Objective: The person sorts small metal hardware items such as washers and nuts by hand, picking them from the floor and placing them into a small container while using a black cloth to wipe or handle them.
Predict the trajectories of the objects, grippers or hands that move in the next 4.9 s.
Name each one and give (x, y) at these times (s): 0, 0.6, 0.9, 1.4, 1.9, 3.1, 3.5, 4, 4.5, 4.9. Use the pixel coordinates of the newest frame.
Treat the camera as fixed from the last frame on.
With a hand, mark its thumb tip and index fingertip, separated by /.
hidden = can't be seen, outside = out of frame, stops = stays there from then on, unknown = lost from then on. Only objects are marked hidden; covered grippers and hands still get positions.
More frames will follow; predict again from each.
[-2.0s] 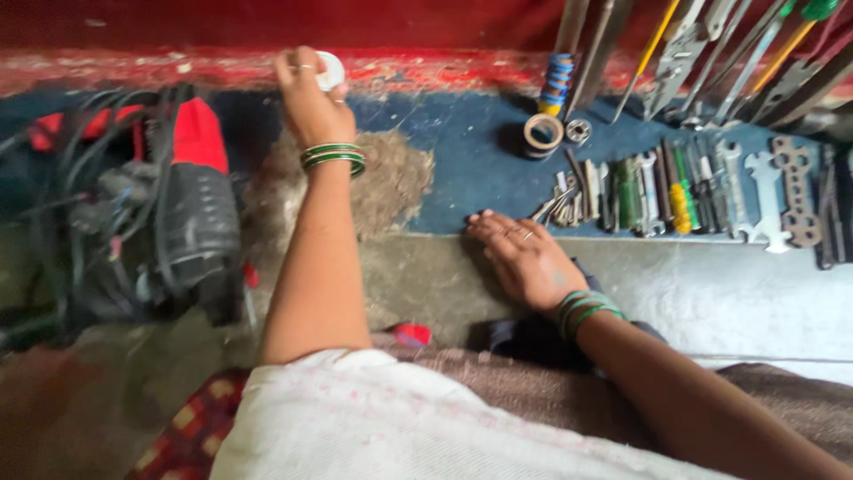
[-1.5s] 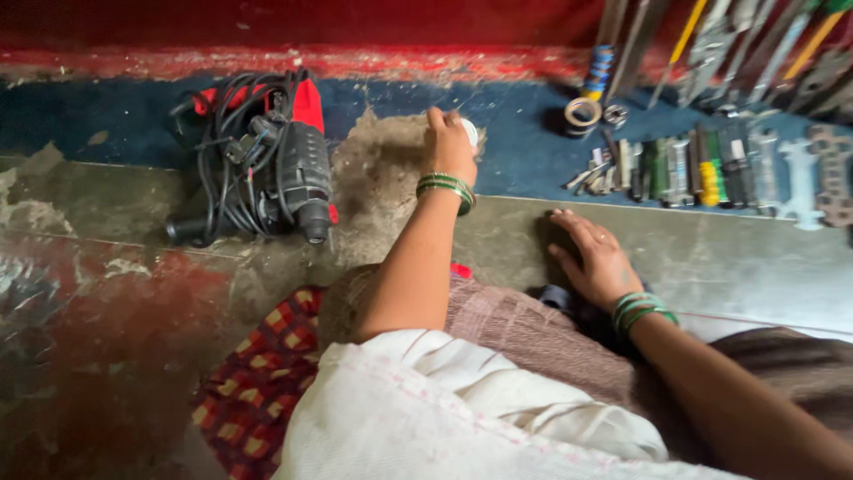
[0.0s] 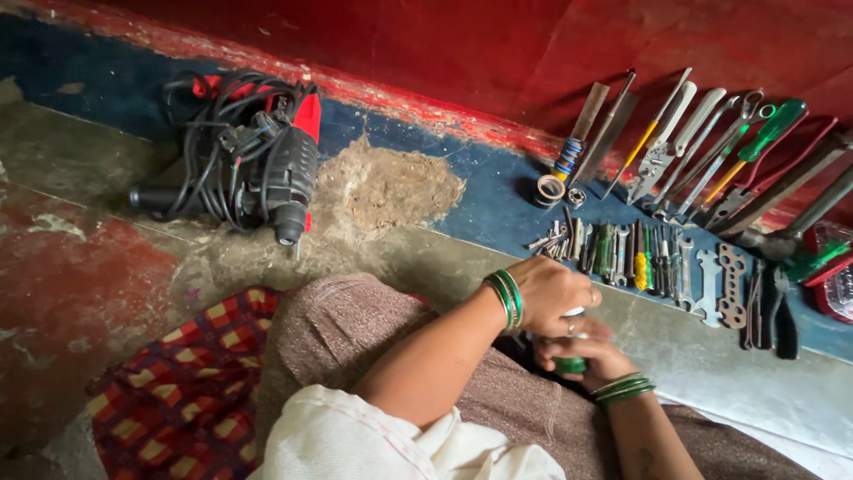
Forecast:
small green bottle with white label: (570, 349) (551, 326) (589, 325) (567, 307) (550, 312) (524, 277) (504, 243) (488, 236) (484, 233) (500, 234)
white bottle cap: (573, 311) (545, 306) (594, 289) (553, 265) hidden (508, 329) stops
left hand: (601, 317)/(590, 294) (587, 266)/(575, 269) (595, 295)/(615, 280) (574, 286)/(549, 267) (488, 254)/(488, 240) (508, 306)/(517, 269) (516, 272)/(511, 240) (517, 247)/(502, 247) (511, 237)/(499, 235) (523, 241)/(511, 230)
right hand: (552, 350)/(545, 336) (531, 344)/(540, 319) (576, 325)/(564, 310) (544, 322)/(575, 296) (538, 331)/(559, 293) (518, 293)/(522, 254) (530, 273)/(546, 240) (505, 307)/(515, 275) (502, 300)/(519, 271) (489, 303)/(520, 261)

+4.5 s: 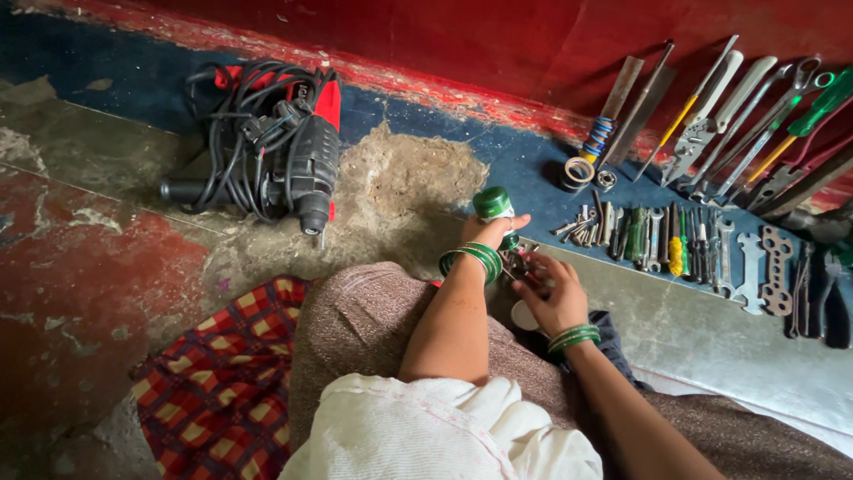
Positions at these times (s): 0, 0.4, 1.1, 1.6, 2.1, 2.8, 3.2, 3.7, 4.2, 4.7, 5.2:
small green bottle with white label: (497, 216) (514, 215) (488, 204) (532, 213) (482, 198) (472, 185) (503, 175) (530, 178) (460, 310) stops
black cloth: (600, 340) (600, 340) (600, 340) (600, 340) (600, 340) (600, 340) (600, 340) (600, 340) (631, 326) (650, 334) (679, 363)
left hand: (526, 218)/(512, 217) (538, 223)/(525, 212) (508, 195)/(504, 202) (540, 237)/(535, 210) (506, 202)/(490, 211) (487, 196)/(457, 191) (489, 195)/(459, 183) (500, 206)/(485, 174) (522, 223)/(522, 224) (524, 232)/(526, 236) (529, 237)/(528, 241)
right hand: (517, 284)/(534, 253) (504, 287)/(535, 244) (515, 288)/(526, 247) (514, 288)/(541, 240) (513, 293)/(535, 240) (582, 314)/(587, 284) (585, 310)/(586, 284) (589, 309)/(589, 283) (590, 349)/(617, 324) (587, 359)/(621, 326) (596, 367)/(594, 337)

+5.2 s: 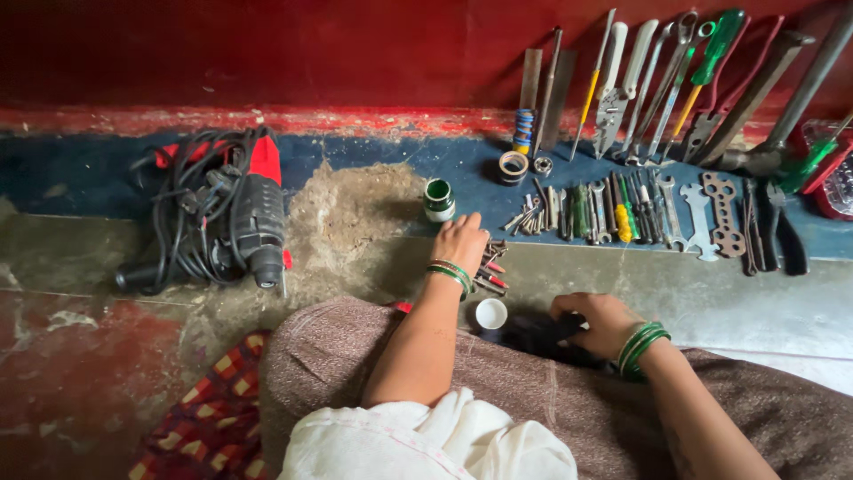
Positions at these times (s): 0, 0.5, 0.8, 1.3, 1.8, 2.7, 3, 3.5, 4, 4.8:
black cloth: (546, 333) (504, 305) (522, 320) (610, 338) (641, 442) (577, 369) (553, 370) (557, 324) (527, 321) (535, 323)
small metal screw: hidden (471, 287) hidden hidden hidden hidden hidden (521, 267) (521, 258) (522, 248)
left hand: (479, 238)/(479, 242) (462, 270)/(462, 268) (489, 332)/(500, 311) (561, 325)/(567, 288) (601, 286)/(600, 244) (544, 344)/(537, 336) (521, 304)/(529, 312) (516, 278)/(525, 297) (500, 266)/(501, 265) (530, 247)/(530, 249)
right hand: (566, 345)/(558, 317) (541, 267)/(529, 249) (526, 282)/(533, 270) (670, 217)/(676, 181) (640, 226)/(654, 171) (547, 280)/(573, 289) (535, 253)/(564, 269) (639, 254)/(626, 250) (535, 245)/(526, 249) (542, 249)/(523, 263)

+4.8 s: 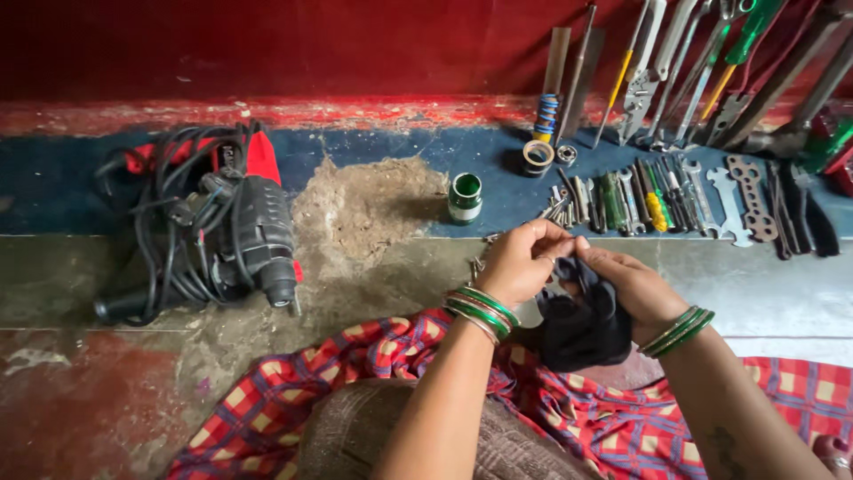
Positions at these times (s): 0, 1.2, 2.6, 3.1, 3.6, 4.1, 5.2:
black cloth: (582, 323) (583, 311) (606, 313) (597, 311) (582, 321) (592, 318) (624, 266)
small metal screw: (568, 241) (559, 229) hidden hidden (463, 230) stops
left hand: (573, 239)/(571, 240) (556, 231)/(562, 220) (493, 233)/(478, 232) (501, 263)/(494, 261) (563, 249)/(562, 252) (574, 260)/(568, 266) (572, 231)/(579, 251)
right hand: (587, 241)/(564, 256) (579, 241)/(563, 252) (624, 244)/(616, 257) (602, 247)/(591, 244) (584, 242)/(595, 244) (595, 240)/(603, 247) (717, 227)/(691, 243)

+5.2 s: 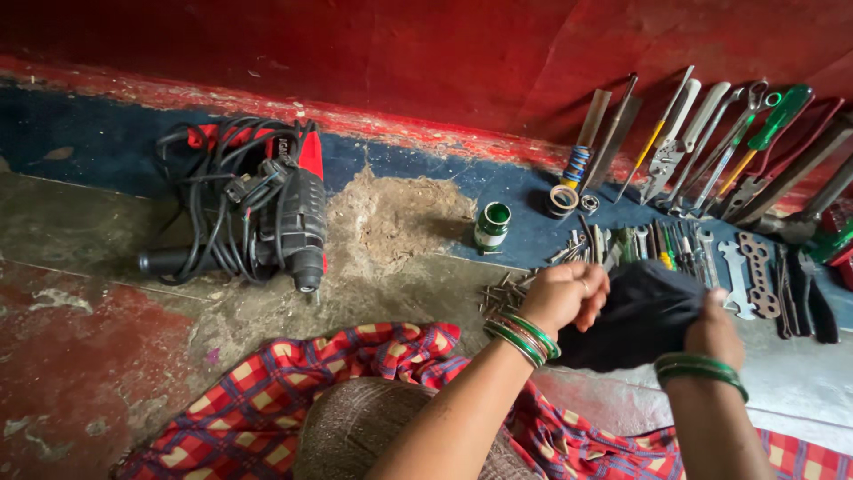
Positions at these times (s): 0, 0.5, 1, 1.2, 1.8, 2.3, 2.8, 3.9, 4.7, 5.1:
black cloth: (633, 317) (596, 313) (600, 317) (587, 329) (591, 337) (579, 351) (588, 350) (600, 346) (617, 350) (637, 315)
small metal screw: hidden hidden hidden hidden hidden (571, 272) (545, 227) hidden hidden hidden
left hand: (599, 268)/(603, 288) (591, 256)/(588, 257) (594, 270)/(580, 272) (591, 246)/(590, 242) (594, 266)/(596, 267) (585, 254)/(584, 251) (536, 205)/(535, 207) (537, 280)/(537, 276) (628, 292)/(635, 290) (594, 262)/(587, 281)
right hand: (727, 293)/(699, 305) (643, 261)/(608, 261) (621, 248)/(607, 245) (602, 266)/(587, 262) (609, 269)/(586, 270) (592, 290)/(574, 297) (594, 292)/(593, 295) (626, 300)/(621, 288) (648, 269)/(645, 281) (701, 260)/(671, 269)

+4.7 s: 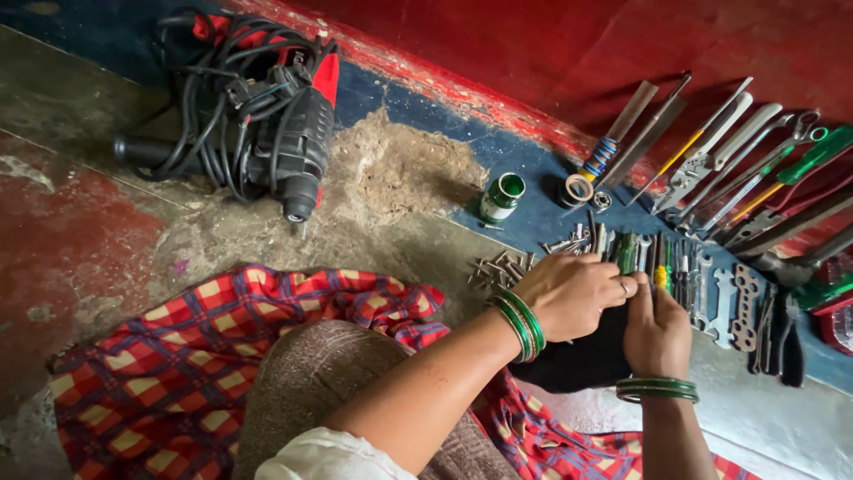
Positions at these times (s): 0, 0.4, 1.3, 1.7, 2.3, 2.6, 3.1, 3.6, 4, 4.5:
black cloth: (586, 349) (618, 320) (567, 357) (571, 347) (612, 344) (609, 345) (604, 343) (604, 346) (573, 342) (572, 359)
small metal screw: hidden hidden (606, 286) (601, 273) (509, 180) hidden hidden hidden hidden hidden
left hand: (619, 295)/(625, 295) (587, 259)/(576, 276) (611, 307)/(608, 288) (605, 279)/(593, 271) (512, 177)/(505, 173) (521, 191)/(513, 183) (519, 262)/(521, 268) (528, 250)/(524, 255) (589, 278)/(610, 273) (599, 282)/(608, 279)
right hand: (640, 277)/(632, 289) (699, 280)/(664, 283) (621, 284)/(591, 298) (605, 288)/(602, 288) (670, 287)/(665, 289) (662, 288)/(657, 289) (659, 290)/(652, 290) (655, 291)/(647, 292) (617, 292)/(602, 295) (615, 291)/(600, 297)

